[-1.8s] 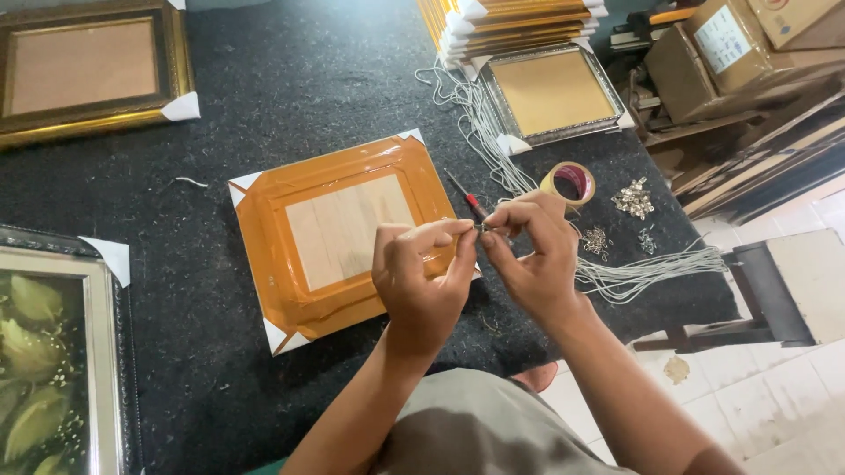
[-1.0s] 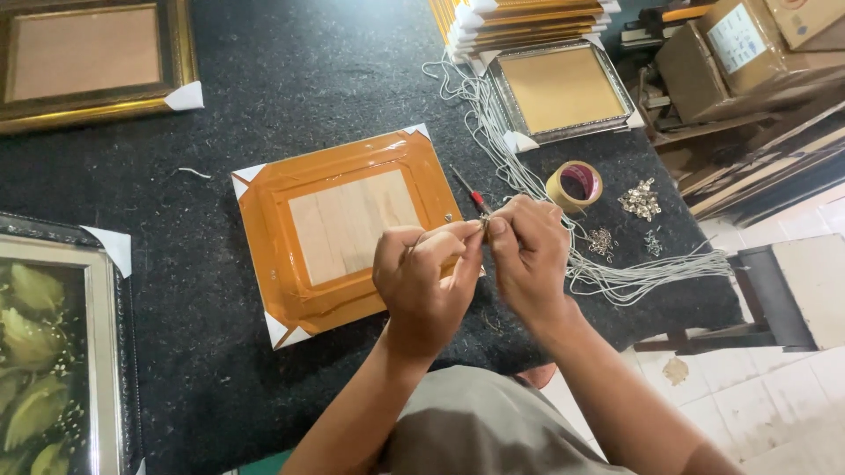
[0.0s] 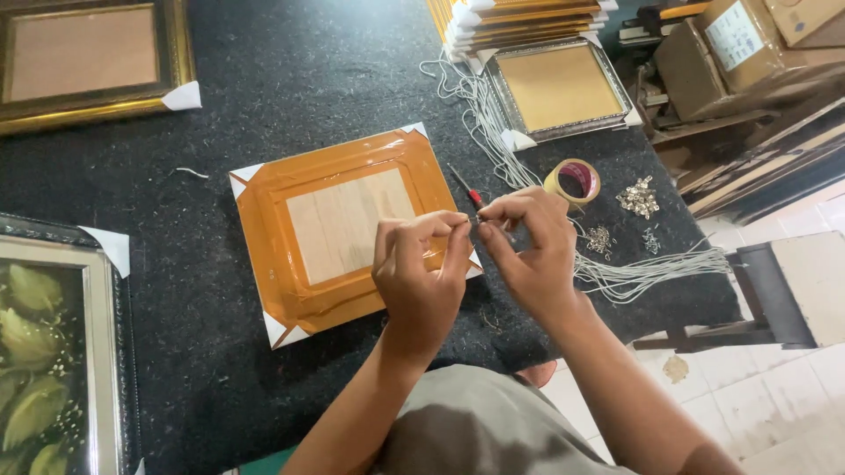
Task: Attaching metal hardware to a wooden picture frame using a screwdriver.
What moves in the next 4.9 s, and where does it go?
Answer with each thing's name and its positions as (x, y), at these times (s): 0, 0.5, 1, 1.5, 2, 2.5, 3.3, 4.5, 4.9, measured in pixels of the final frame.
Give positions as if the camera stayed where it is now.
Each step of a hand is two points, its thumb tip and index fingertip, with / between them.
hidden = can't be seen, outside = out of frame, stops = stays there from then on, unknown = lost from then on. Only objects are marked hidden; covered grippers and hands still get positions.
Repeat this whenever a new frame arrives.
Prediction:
screwdriver with clear and red handle: (473, 195) (473, 195) (482, 211) (418, 273) (253, 334) (220, 327) (176, 311) (134, 298) (126, 300)
small metal hanger with screw: (473, 220) (445, 222) (308, 268) (252, 291) (249, 294) (237, 296) (251, 274) (248, 277) (246, 280)
left hand: (469, 219)/(455, 226) (439, 229)/(442, 220) (304, 271)/(303, 259) (245, 295)/(244, 285) (243, 297)/(247, 291) (230, 301)/(235, 293) (247, 277)/(251, 268) stops
right hand: (476, 223)/(482, 214) (465, 213)/(469, 204) (480, 233)/(490, 211) (421, 280)/(432, 265) (284, 336)/(298, 310) (299, 323)/(296, 306) (284, 308)/(280, 277) (242, 269)/(226, 247) (228, 272)/(215, 258)

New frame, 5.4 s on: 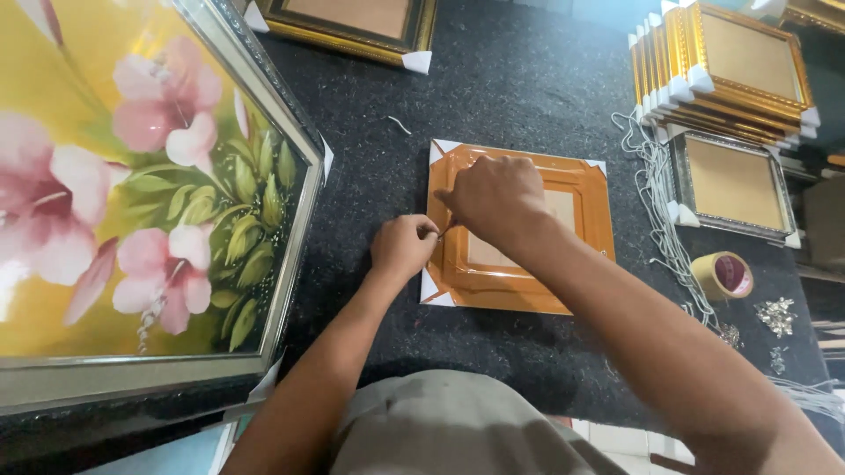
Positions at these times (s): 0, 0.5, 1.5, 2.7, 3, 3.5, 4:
screwdriver with clear and red handle: (454, 219) (463, 220) (477, 222) (467, 226) (459, 225) (467, 221) (478, 217)
right hand: (448, 216)/(471, 207) (472, 219)/(479, 226) (477, 216)/(505, 217) (494, 229)/(491, 228) (477, 224)/(469, 236) (480, 221)/(471, 226) (501, 232)/(481, 201)

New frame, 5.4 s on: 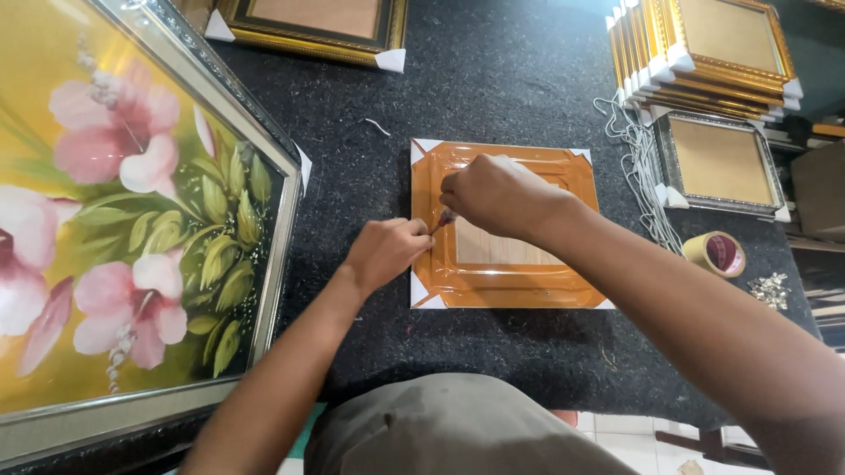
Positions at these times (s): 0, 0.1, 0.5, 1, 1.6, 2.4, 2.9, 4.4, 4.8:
right hand: (450, 203)/(461, 209) (451, 202)/(462, 208) (450, 205)/(469, 206) (435, 200)/(451, 213) (455, 196)/(449, 196) (467, 207)/(475, 198) (459, 210)/(474, 191) (454, 202)/(458, 191) (467, 207)/(461, 212)

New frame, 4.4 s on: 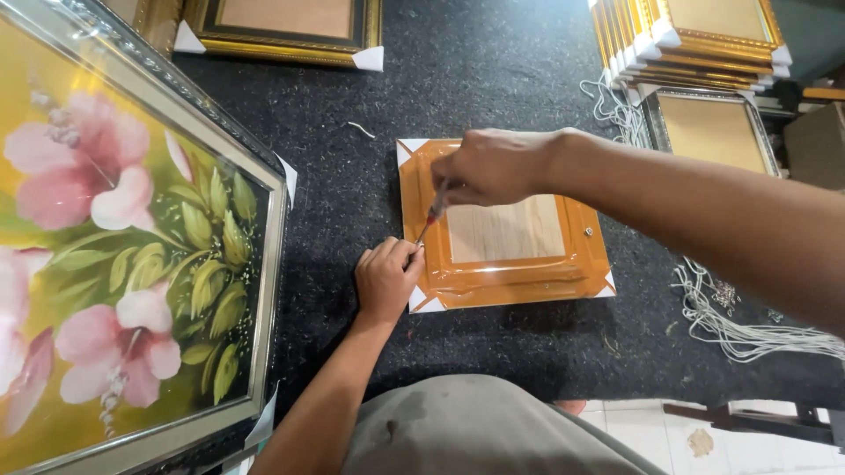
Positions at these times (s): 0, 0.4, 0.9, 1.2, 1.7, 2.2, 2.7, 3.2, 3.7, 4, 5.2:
left hand: (417, 250)/(415, 254) (419, 252)/(414, 255) (419, 251)/(415, 254) (419, 250)/(415, 254) (419, 250)/(415, 255) (420, 252)/(416, 254) (418, 262)/(416, 257) (420, 275)/(420, 252) stops
right hand: (444, 206)/(449, 194) (458, 210)/(453, 215) (454, 203)/(453, 204) (433, 179)/(439, 185) (412, 201)/(425, 202) (438, 211)/(436, 217) (452, 189)/(431, 203) (426, 197)/(438, 194) (413, 201)/(429, 214) (450, 200)/(439, 209) (433, 210)/(441, 184)

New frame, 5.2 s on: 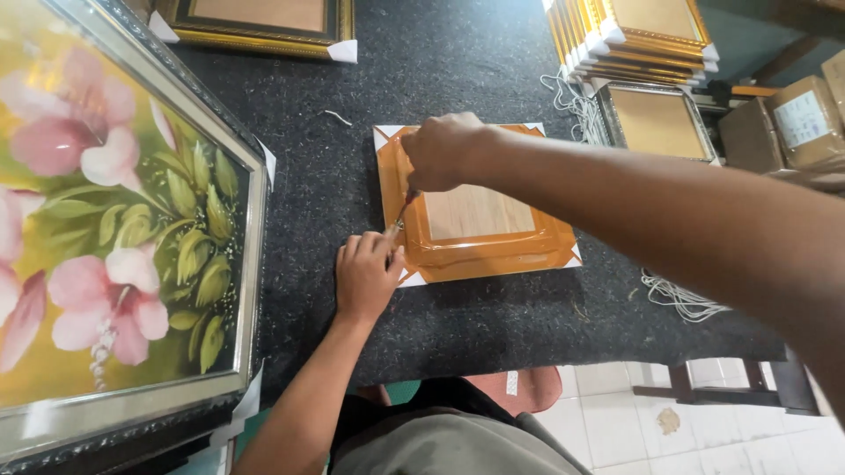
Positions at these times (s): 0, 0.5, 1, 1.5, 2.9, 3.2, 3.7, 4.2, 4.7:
left hand: (401, 252)/(397, 237) (398, 234)/(397, 233) (399, 239)/(392, 240) (394, 231)/(396, 243) stops
right hand: (410, 181)/(417, 159) (405, 185)/(401, 199) (399, 187)/(392, 194) (405, 188)/(392, 194) (410, 180)/(415, 179) (399, 196)/(411, 183) (421, 175)/(402, 173) (386, 179)/(398, 173) (404, 192)/(407, 197)

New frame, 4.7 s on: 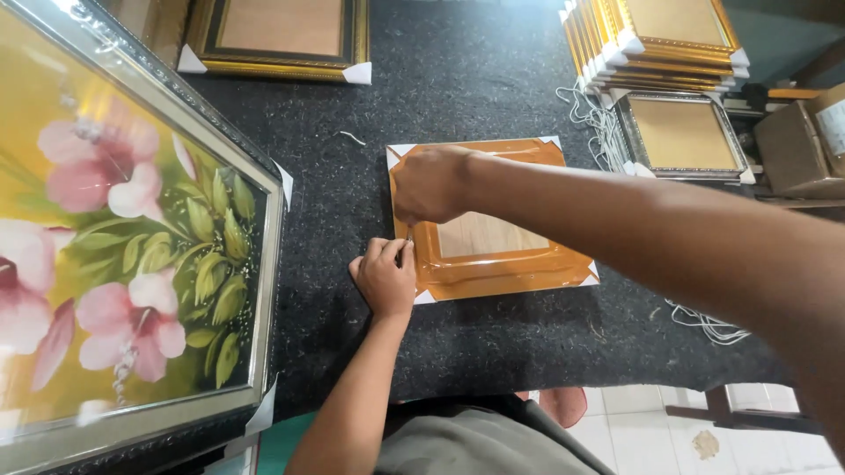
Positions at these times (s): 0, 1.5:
screwdriver with clear and red handle: (411, 223) (466, 263)
right hand: (411, 211)/(415, 216) (482, 267)/(472, 291)

